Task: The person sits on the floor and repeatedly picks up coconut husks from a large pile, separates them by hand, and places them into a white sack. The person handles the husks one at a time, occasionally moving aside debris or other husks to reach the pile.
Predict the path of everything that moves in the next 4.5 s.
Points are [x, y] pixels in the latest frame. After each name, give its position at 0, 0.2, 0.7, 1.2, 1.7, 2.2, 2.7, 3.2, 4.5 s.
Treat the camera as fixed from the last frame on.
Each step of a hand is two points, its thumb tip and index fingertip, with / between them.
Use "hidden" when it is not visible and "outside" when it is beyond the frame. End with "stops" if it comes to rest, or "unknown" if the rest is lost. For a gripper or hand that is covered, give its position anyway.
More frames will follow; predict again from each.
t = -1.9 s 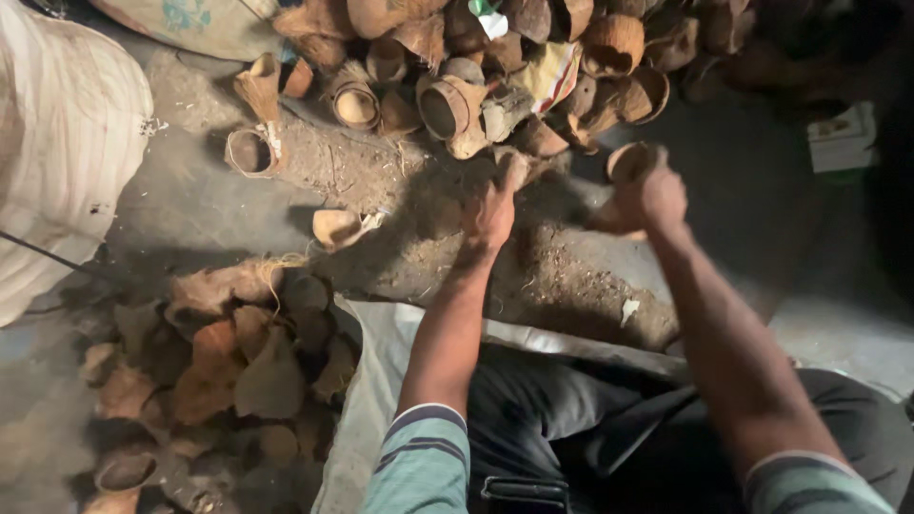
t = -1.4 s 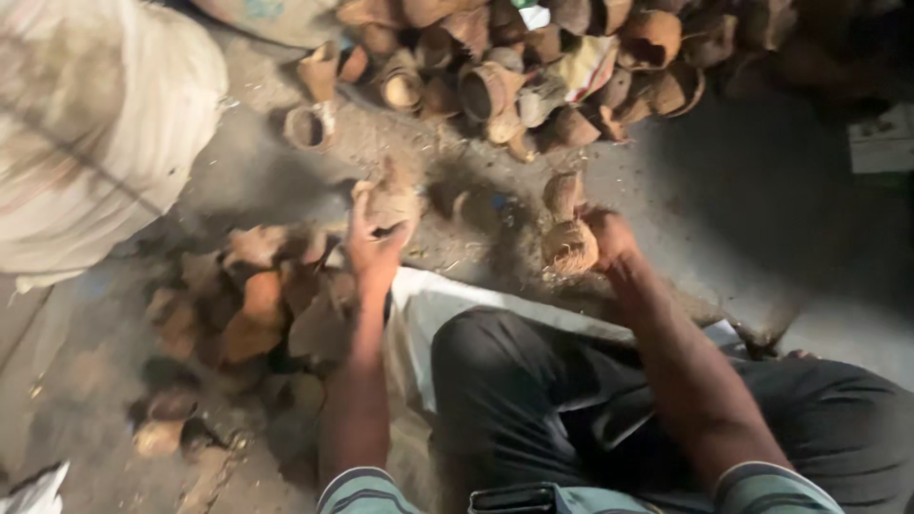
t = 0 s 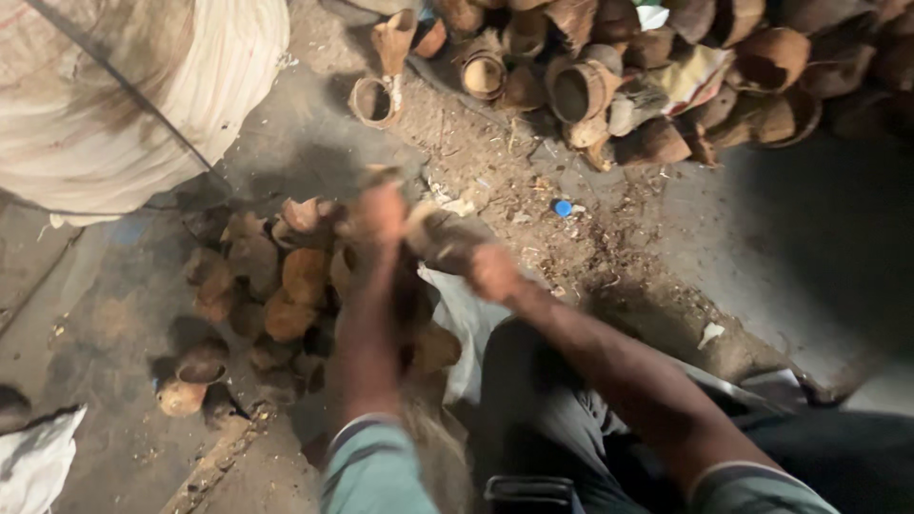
small brown coconut shell cup: hidden hidden hidden hidden hidden hidden [432, 143] [463, 153] [463, 153]
deep brown coconut shell: [577, 93] [577, 93] [577, 93] [577, 93] [577, 93] [577, 93] [629, 121] hidden hidden
curved coconut shell piece: [436, 233] [410, 257] hidden hidden hidden hidden hidden hidden hidden
rounded coconut shell: hidden hidden hidden hidden hidden hidden hidden [659, 143] [759, 181]
left hand: [408, 209]/[391, 180] [315, 222]/[288, 194] [508, 282]/[509, 256] [565, 305]/[558, 272] [477, 246]/[460, 224] [481, 234]/[467, 227] [599, 114]/[600, 91] [338, 235]/[317, 209] [725, 224]/[766, 145]
right hand: [463, 268]/[447, 245] [457, 287]/[450, 257] outside [806, 343]/[805, 331] [834, 301]/[831, 290] outside [688, 211]/[704, 189] [655, 165]/[670, 137] [759, 198]/[769, 145]

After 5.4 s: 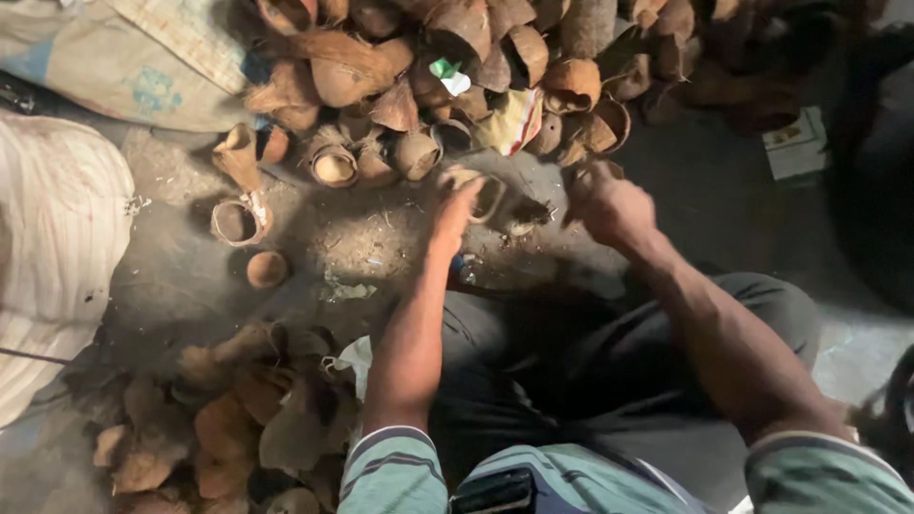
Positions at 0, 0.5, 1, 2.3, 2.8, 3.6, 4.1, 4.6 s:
orange coconut shell bowl: [571, 84] [571, 84] [571, 84] [571, 84] [571, 84] [549, 106] [463, 185] [213, 300]
dark brown coconut half shell: [606, 126] [606, 126] [606, 126] [551, 148] [513, 184] hidden hidden hidden
rounded coconut shell: [478, 196] [497, 197] [307, 267] hidden hidden hidden hidden hidden
shallow tan coconut shell: [581, 189] [581, 189] [581, 189] [581, 189] hidden hidden [478, 238] [340, 279]
left hand: [480, 183]/[470, 172] [494, 198]/[499, 182] [316, 279]/[303, 264] [512, 230]/[481, 177] [532, 235]/[490, 163] [167, 479]/[102, 475] [460, 170]/[438, 182] [264, 302]/[235, 297]
right hand: [577, 214]/[577, 178] [527, 230]/[514, 211] [513, 226]/[510, 212] [553, 175]/[561, 131] [552, 192]/[540, 143] [526, 144]/[528, 136] [493, 236]/[481, 235] [388, 260]/[377, 248]

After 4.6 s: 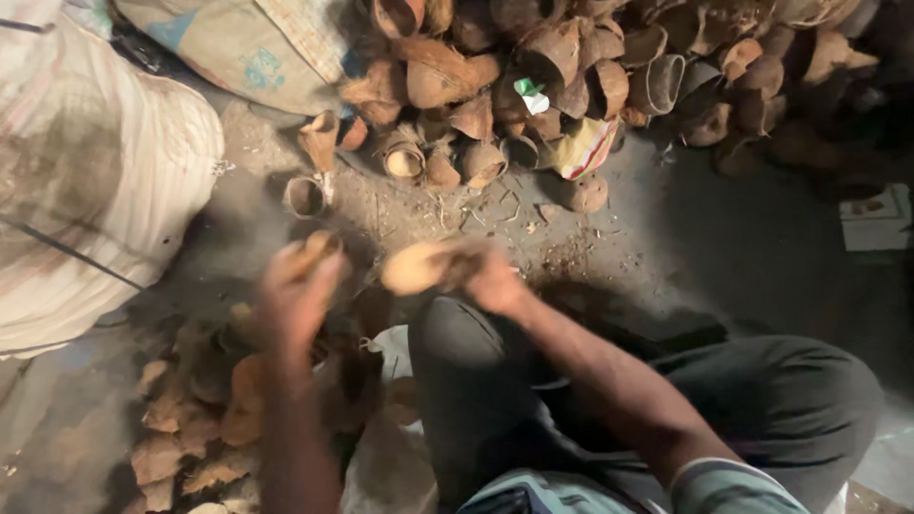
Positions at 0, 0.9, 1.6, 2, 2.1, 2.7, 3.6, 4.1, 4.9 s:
tufted coconut shell: [483, 163] [483, 163] [483, 163] [530, 198] [565, 224] [565, 217] [597, 197] [592, 186] [437, 243]
left hand: [330, 270]/[303, 258] [588, 239]/[582, 226] [445, 167]/[436, 150] [523, 223]/[509, 196] [544, 249]/[545, 215] [545, 246]/[544, 222] [414, 261]/[398, 237] [495, 214]/[492, 186] [417, 249]/[404, 221]
right hand: [455, 258]/[446, 244] [547, 175]/[543, 169] [515, 277]/[512, 265] [572, 233]/[582, 208] [578, 225]/[574, 215] [609, 218]/[597, 211] [596, 209]/[586, 203] [591, 194]/[584, 188] [448, 211]/[419, 218]

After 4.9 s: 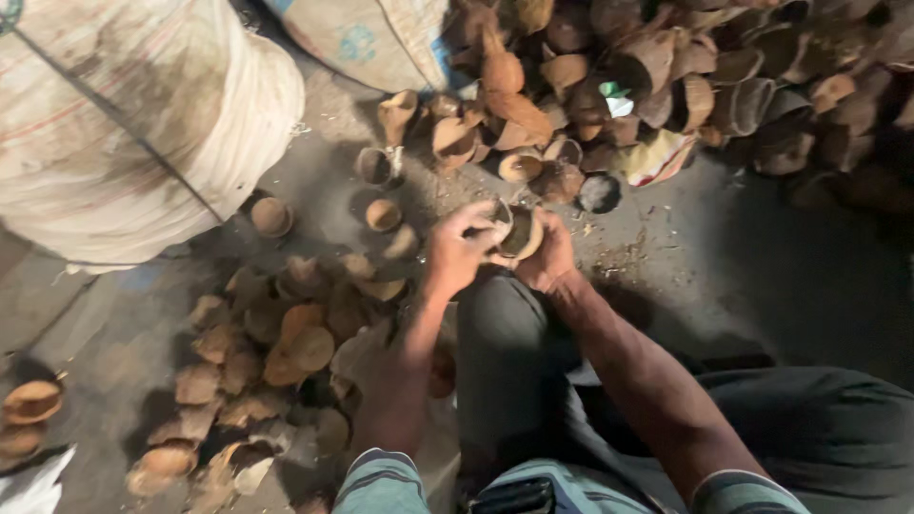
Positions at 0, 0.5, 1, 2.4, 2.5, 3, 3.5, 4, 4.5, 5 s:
round coconut shell with white scrap: [374, 166] [374, 166] [374, 166] [346, 168] [298, 186] [284, 196] stops
cone-shaped coconut husk: [396, 114] [396, 114] [396, 114] [396, 114] [396, 114] [396, 109] [398, 161] hidden hidden hidden
large pointed orange-brown husk: [520, 119] [520, 119] [520, 119] [520, 119] [520, 119] [520, 119] [519, 158] [497, 233] [414, 224] [290, 241]
tufted coconut shell: [517, 233] [540, 229] [562, 267] hidden hidden hidden hidden hidden hidden hidden
reddish dome-shaped coconut shell: hidden hidden hidden hidden hidden hidden [478, 152] [412, 117] stops
left hand: [498, 234]/[490, 205] [390, 225]/[379, 210] [492, 248]/[479, 223] [387, 194]/[361, 187] [372, 195]/[341, 184] [445, 140]/[437, 82] [491, 178]/[474, 149] [466, 205]/[476, 182] [413, 204]/[408, 179] [266, 233]/[259, 225]
right hand: [534, 204]/[503, 205] [550, 200]/[528, 201] [545, 271]/[546, 255] [616, 298]/[617, 283] [615, 293]/[618, 279] [609, 290]/[609, 279] [596, 296]/[597, 279] [619, 297]/[616, 278] [611, 300]/[616, 280] [615, 304]/[617, 283]

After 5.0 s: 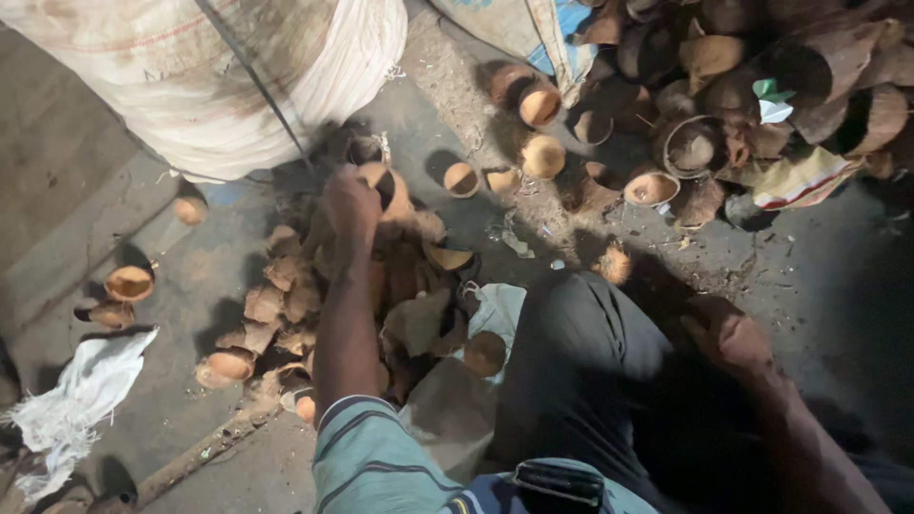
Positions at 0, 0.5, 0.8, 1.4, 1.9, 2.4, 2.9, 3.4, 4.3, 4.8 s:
large hairy coconut shell: [691, 147] [691, 147] [691, 147] [686, 143] [777, 254] [762, 247] [797, 261] [776, 245] hidden hidden
grey coconut shell cup: [748, 210] [748, 210] [748, 210] [748, 210] [748, 210] [748, 210] [748, 210] [748, 210] [748, 210] [766, 268]
left hand: [361, 181]/[356, 172] [506, 165]/[491, 117] [504, 148]/[502, 145] [443, 197]/[421, 170] [741, 275]/[752, 214] [684, 247]/[701, 215] [736, 239]/[785, 220] [703, 247]/[718, 225] [728, 232]/[728, 209] [761, 270]/[781, 270]
right hand: [687, 320]/[694, 299] [681, 321]/[685, 306] [682, 318]/[685, 300] [650, 164]/[664, 151] [775, 292]/[793, 277] [803, 266]/[807, 257] [805, 273]/[830, 261] [821, 273]/[843, 261] outside [791, 270]/[785, 255]

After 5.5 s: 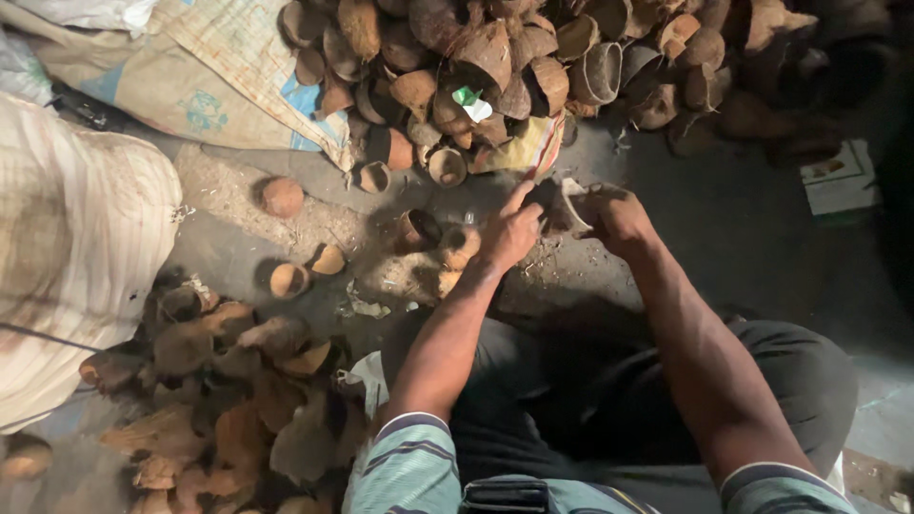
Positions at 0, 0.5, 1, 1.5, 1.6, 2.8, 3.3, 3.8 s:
grey coconut shell cup: [571, 208] [423, 249] [220, 385] stops
dark coconut husk cup: [413, 231] [416, 233] [418, 235] [521, 206] [536, 215] [522, 211] [534, 235] hidden
left hand: [532, 220]/[540, 210] [419, 226]/[406, 207] [395, 254]/[392, 220] [522, 235]/[505, 204] [533, 231]/[517, 183] [489, 239]/[498, 185] [505, 232]/[500, 201] [466, 244]/[462, 237]
right hand: [580, 229]/[578, 201] [533, 222]/[531, 191] [548, 234]/[551, 206] [530, 241]/[532, 179] [531, 230]/[527, 183] [518, 252]/[556, 169] [516, 254]/[529, 199] [514, 255]/[520, 203]

